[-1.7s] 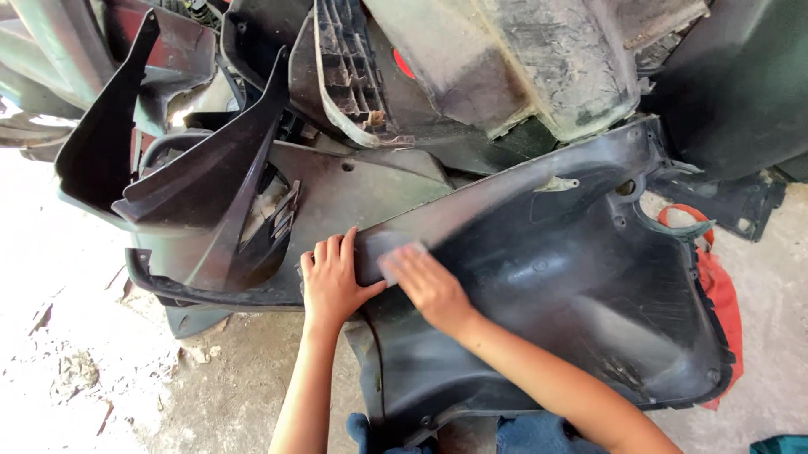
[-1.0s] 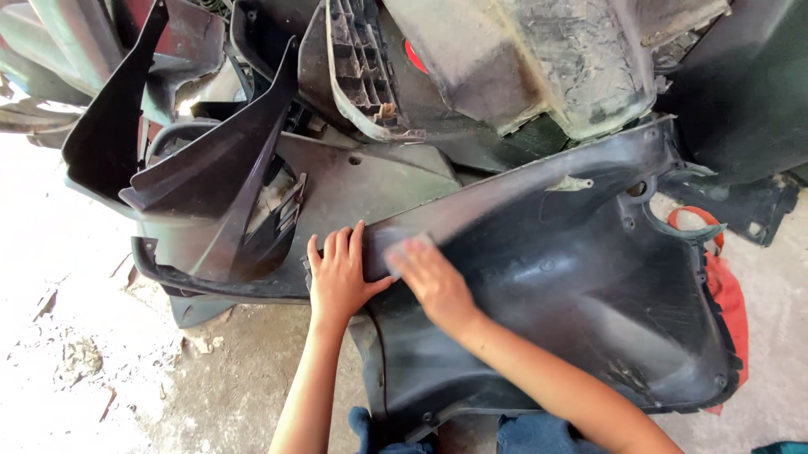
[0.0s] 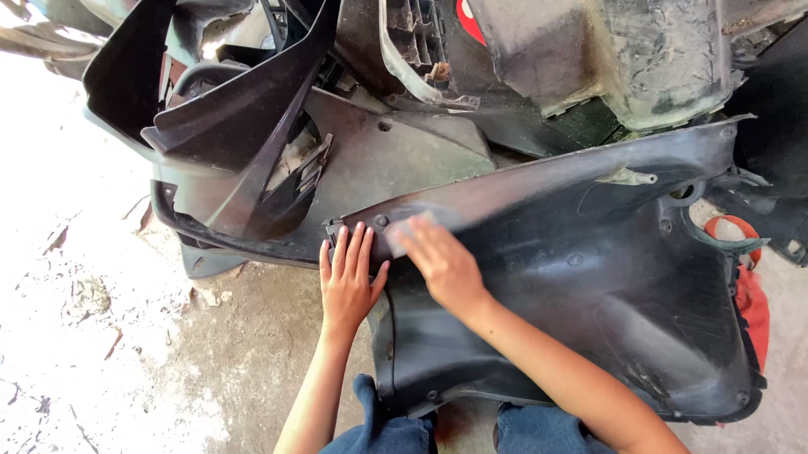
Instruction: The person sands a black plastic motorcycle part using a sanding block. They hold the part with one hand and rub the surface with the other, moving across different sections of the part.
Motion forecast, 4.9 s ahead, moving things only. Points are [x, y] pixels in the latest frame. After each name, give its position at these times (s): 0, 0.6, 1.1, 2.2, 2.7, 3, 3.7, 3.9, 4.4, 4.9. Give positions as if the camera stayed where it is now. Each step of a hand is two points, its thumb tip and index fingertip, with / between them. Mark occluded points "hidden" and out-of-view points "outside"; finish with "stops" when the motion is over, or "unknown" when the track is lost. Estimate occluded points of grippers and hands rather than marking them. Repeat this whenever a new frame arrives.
small gray sanding block: [410, 233] [405, 223] [406, 218] [421, 220] [420, 229] [420, 231] [432, 230] [478, 207] [432, 216] [440, 222]
left hand: [385, 261]/[367, 229] [383, 262]/[363, 231] [383, 262]/[364, 231] [382, 261]/[364, 230] [380, 261]/[364, 230] [375, 258]/[363, 226] stops
right hand: [426, 256]/[400, 229] [411, 251]/[393, 220] [407, 245]/[392, 222] [427, 253]/[417, 221] [424, 261]/[417, 231] [437, 253]/[411, 229] [433, 258]/[420, 229] [477, 229]/[466, 202] [431, 242]/[419, 212] [438, 245]/[432, 218]

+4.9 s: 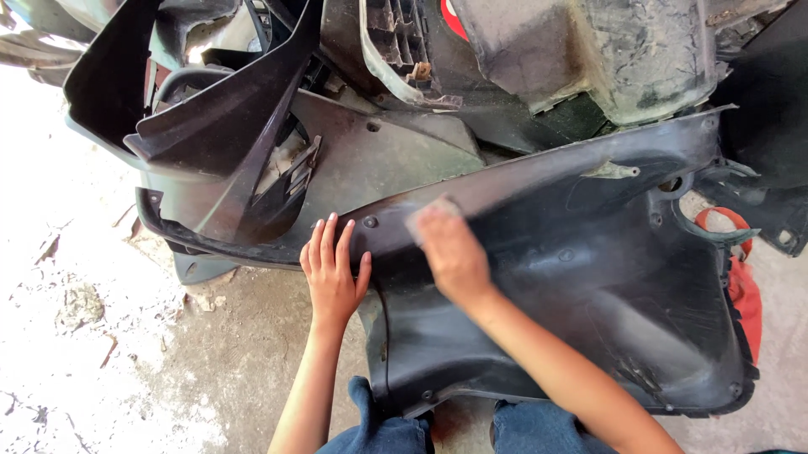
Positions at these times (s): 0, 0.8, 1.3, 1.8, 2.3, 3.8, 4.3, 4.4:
small gray sanding block: [433, 219] [399, 232] [382, 229] [367, 223] [365, 225] [357, 243] [375, 253] [384, 242]
left hand: [366, 253]/[347, 222] [358, 263]/[337, 223] [363, 267]/[335, 222] [368, 269]/[335, 224] [368, 269]/[333, 223] [333, 287]/[292, 230] [348, 279]/[312, 229] [349, 278]/[314, 230]
right hand: [432, 242]/[425, 216] [404, 256]/[387, 226] [385, 259]/[365, 231] [375, 247]/[353, 220] [372, 255]/[352, 230] [372, 269]/[349, 248] [386, 277]/[366, 252] [392, 268]/[370, 245]

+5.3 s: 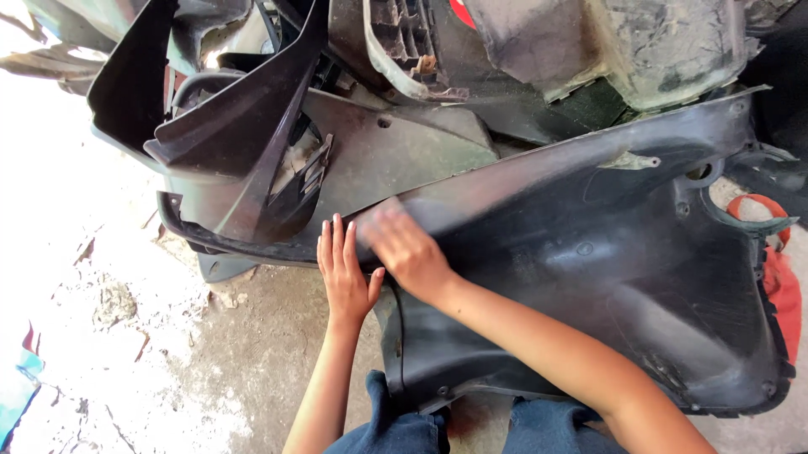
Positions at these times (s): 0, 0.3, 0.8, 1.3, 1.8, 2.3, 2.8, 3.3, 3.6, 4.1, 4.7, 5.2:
small gray sanding block: [380, 221] [373, 227] [372, 237] [404, 218] [381, 249] [416, 226] [424, 231] [397, 233] [411, 213] [397, 216] [404, 226] [386, 245]
left hand: [386, 263]/[348, 223] [386, 273]/[345, 227] [385, 279]/[339, 229] [386, 280]/[342, 228] [388, 280]/[344, 226] [387, 278]/[347, 227] [384, 271]/[347, 225] [386, 273]/[347, 225] [385, 273]/[346, 226] [386, 273]/[346, 226] [367, 278]/[335, 225] [365, 279]/[330, 225]
right hand: [385, 254]/[365, 226] [378, 258]/[361, 235] [386, 261]/[366, 236] [410, 251]/[394, 224] [388, 278]/[369, 251] [418, 256]/[397, 230] [427, 257]/[407, 229] [406, 254]/[386, 227] [413, 235]/[397, 207] [400, 235]/[379, 205] [410, 253]/[388, 229] [399, 267]/[374, 247]

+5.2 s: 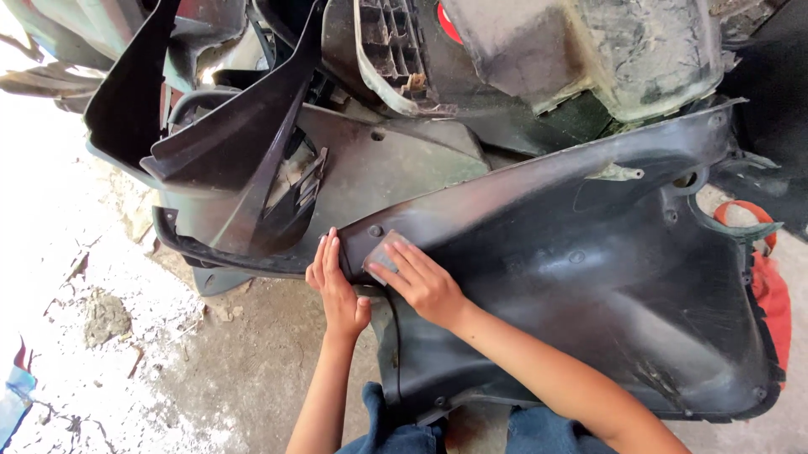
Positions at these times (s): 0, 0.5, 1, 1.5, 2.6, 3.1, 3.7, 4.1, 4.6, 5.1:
small gray sanding block: [388, 256] [399, 258] [480, 216] [496, 205] [526, 198] [551, 192] [505, 210] [521, 204] [567, 193] [570, 196]
left hand: [367, 292]/[331, 237] [369, 293]/[333, 238] [374, 288]/[335, 237] [370, 285]/[331, 237] [372, 282]/[334, 234] [373, 281]/[334, 234] [373, 282]/[337, 236] [375, 280]/[336, 234] [382, 254]/[338, 221] [442, 244]/[446, 201]
right hand: [401, 278]/[375, 259] [396, 278]/[388, 267] [461, 241]/[459, 222] [470, 227]/[472, 209] [494, 215]/[496, 204] [521, 208]/[541, 192] [495, 222]/[498, 211] [507, 218]/[510, 208] [532, 208]/[547, 197] [526, 210]/[540, 200]

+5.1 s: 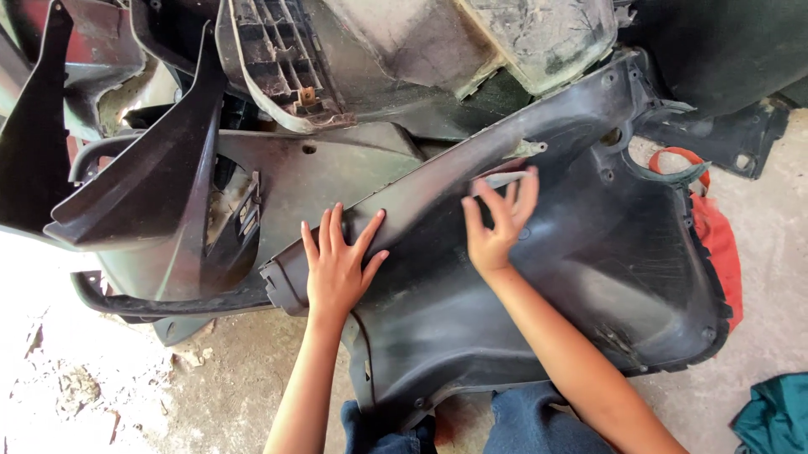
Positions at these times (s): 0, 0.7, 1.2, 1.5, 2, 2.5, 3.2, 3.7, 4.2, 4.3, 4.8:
small gray sanding block: [501, 179] [498, 176] [502, 171] [505, 173] [512, 170] [482, 183] [521, 166] [494, 188] [485, 197] [491, 195] [498, 188]
right hand: [464, 201]/[473, 189] [477, 196]/[474, 189] [476, 191]/[487, 174] [482, 190]/[485, 179] [486, 188]/[504, 166] [456, 203]/[472, 181] [496, 184]/[511, 164] [470, 208]/[488, 182] [482, 212]/[481, 189] [491, 208]/[491, 187] [501, 206]/[492, 184]

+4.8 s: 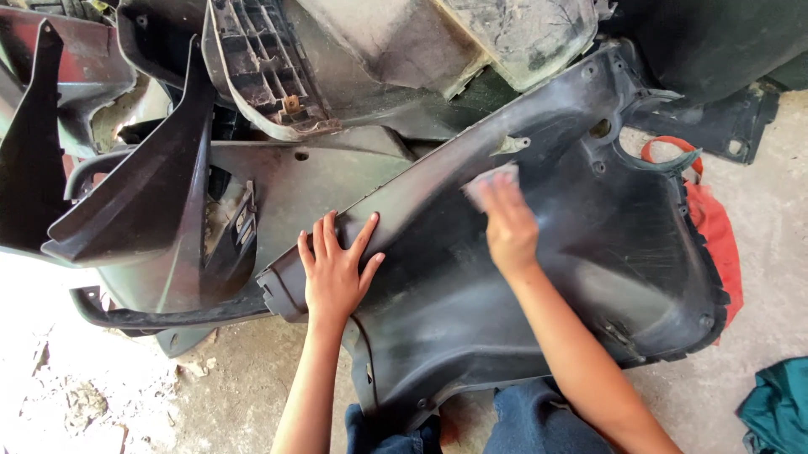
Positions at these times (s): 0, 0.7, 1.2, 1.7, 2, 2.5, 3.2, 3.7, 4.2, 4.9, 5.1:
small gray sanding block: [491, 184] [461, 205] [467, 199] [519, 165] [454, 197] [431, 218] [459, 185] [451, 190] [472, 187] [432, 228] [463, 204]
right hand: [494, 202]/[485, 180] [472, 231]/[452, 204] [473, 215]/[455, 201] [511, 182]/[499, 166] [464, 207]/[451, 190] [434, 236]/[415, 221] [458, 206]/[440, 186] [457, 209]/[436, 189] [478, 206]/[456, 185] [440, 245]/[418, 226] [466, 225]/[448, 207]

